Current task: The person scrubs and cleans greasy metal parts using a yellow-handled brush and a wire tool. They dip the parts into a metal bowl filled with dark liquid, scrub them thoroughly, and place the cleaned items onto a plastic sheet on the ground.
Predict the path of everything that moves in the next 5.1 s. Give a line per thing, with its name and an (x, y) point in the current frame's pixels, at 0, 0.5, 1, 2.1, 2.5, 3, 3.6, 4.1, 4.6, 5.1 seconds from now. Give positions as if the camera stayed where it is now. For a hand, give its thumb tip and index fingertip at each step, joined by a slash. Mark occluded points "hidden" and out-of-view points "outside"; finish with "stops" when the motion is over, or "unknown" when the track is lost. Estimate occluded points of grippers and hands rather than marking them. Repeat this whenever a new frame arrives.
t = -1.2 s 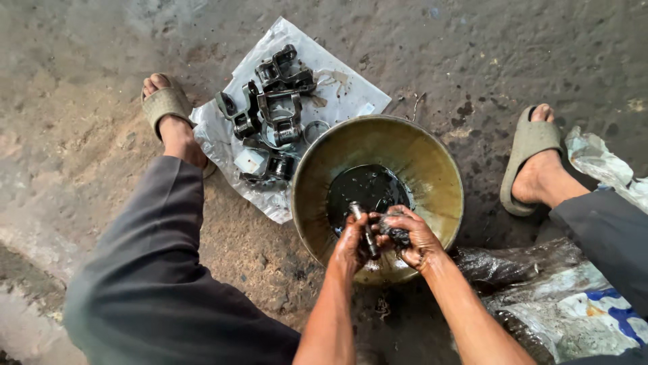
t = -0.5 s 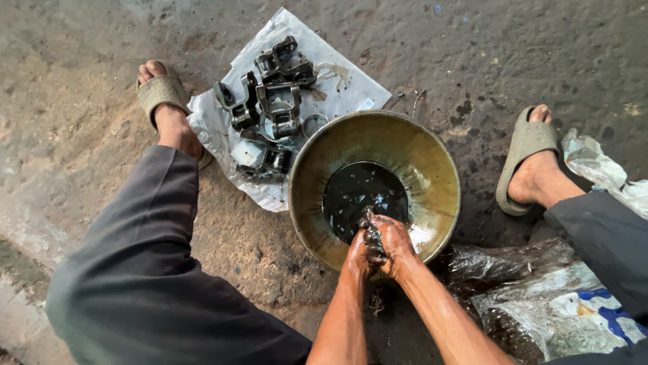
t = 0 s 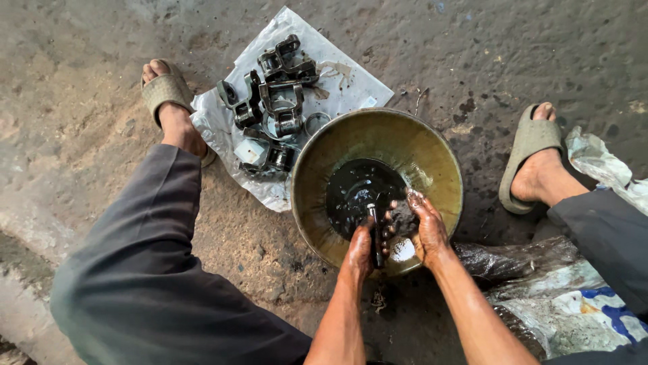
cylindrical metal shaft: (376, 235) (382, 223) (397, 223) (356, 207) (344, 202) (360, 199) (389, 199) (416, 189) (409, 185) (410, 188)
dark wire scouring pad: (403, 218) (388, 198) (407, 220) (410, 219) stops
yellow-handled brush: hidden hidden hidden hidden (399, 181) (412, 190) (460, 178) (461, 140) (450, 134) (446, 134)
left hand: (373, 216)/(385, 222) (393, 235)/(381, 214) (397, 244)/(396, 221) (376, 204)/(366, 210) (367, 197)/(355, 207) (386, 202)/(384, 196) (420, 206)/(409, 203) (437, 197)/(423, 195) (429, 197)/(420, 192) (430, 207)/(422, 200)
right hand: (410, 198)/(402, 192) (381, 200)/(387, 196) (383, 206)/(383, 210) (385, 205)/(381, 200) (410, 194)/(409, 185) (436, 186)/(431, 185) (451, 183)/(444, 180) (442, 155)/(443, 147) (433, 152)/(432, 150) (431, 155)/(428, 152)

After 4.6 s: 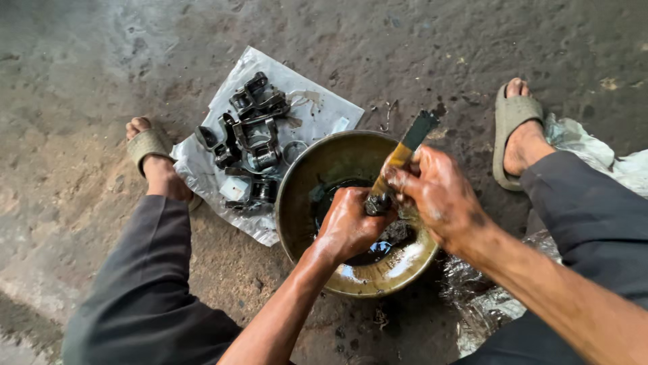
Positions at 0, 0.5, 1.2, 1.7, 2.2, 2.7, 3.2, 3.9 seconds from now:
left hand: (396, 213)/(389, 209) (397, 223)/(392, 216) (395, 230)/(394, 215) (390, 217)/(385, 210) (386, 207)/(380, 201) (385, 205)/(378, 202) (387, 202)/(378, 194) (386, 214)/(376, 197)

